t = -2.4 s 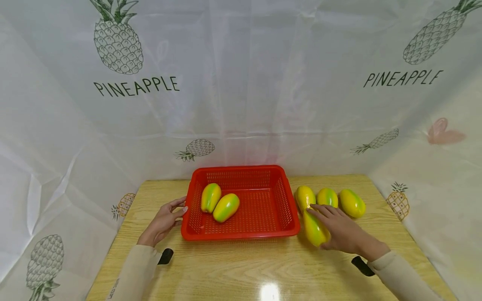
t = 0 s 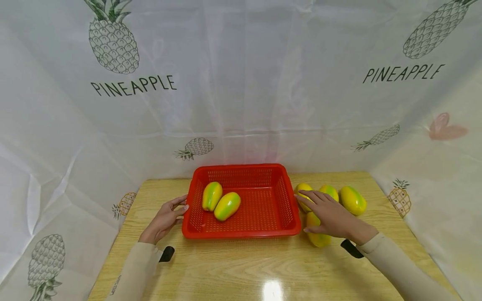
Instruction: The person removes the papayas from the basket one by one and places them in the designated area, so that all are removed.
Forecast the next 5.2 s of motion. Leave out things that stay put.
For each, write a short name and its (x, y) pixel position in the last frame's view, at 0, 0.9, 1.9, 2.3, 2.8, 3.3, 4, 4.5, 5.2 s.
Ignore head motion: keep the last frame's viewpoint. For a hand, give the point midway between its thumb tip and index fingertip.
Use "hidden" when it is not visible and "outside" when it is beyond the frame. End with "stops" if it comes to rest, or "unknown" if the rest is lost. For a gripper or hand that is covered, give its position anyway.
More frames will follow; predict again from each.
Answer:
yellow-green papaya: (227, 206) (227, 206) (227, 206) (226, 207) (225, 211) (225, 212) (241, 201) (267, 194) (309, 201)
right hand: (303, 216) (256, 202) (234, 204) (228, 209) (223, 214) (223, 217) (237, 203) (265, 197) (313, 204)

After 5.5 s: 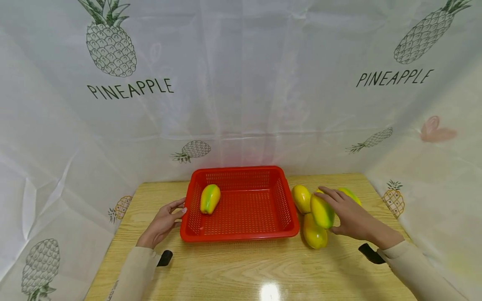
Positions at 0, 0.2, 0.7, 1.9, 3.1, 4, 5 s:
yellow-green papaya: (322, 211) (330, 215) (340, 227) (337, 233) (336, 234) (340, 232) (340, 232)
right hand: (325, 214) (334, 219) (343, 233) (342, 239) (342, 236) (296, 207) (238, 202)

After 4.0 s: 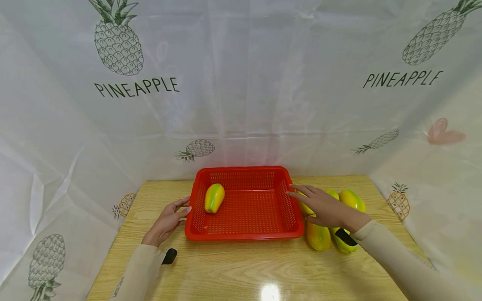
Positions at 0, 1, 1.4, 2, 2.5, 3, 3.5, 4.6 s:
yellow-green papaya: (215, 198) (215, 198) (215, 198) (215, 198) (214, 198) (214, 201) (230, 195) (289, 191)
right hand: (300, 208) (241, 202) (230, 204) (219, 201) (213, 201) (213, 203) (228, 198) (291, 193)

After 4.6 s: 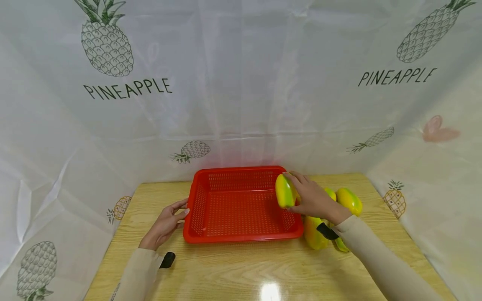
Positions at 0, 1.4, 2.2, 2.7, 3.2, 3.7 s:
yellow-green papaya: (285, 191) (366, 217) (367, 233) stops
right hand: (288, 193) (372, 222) (372, 238) stops

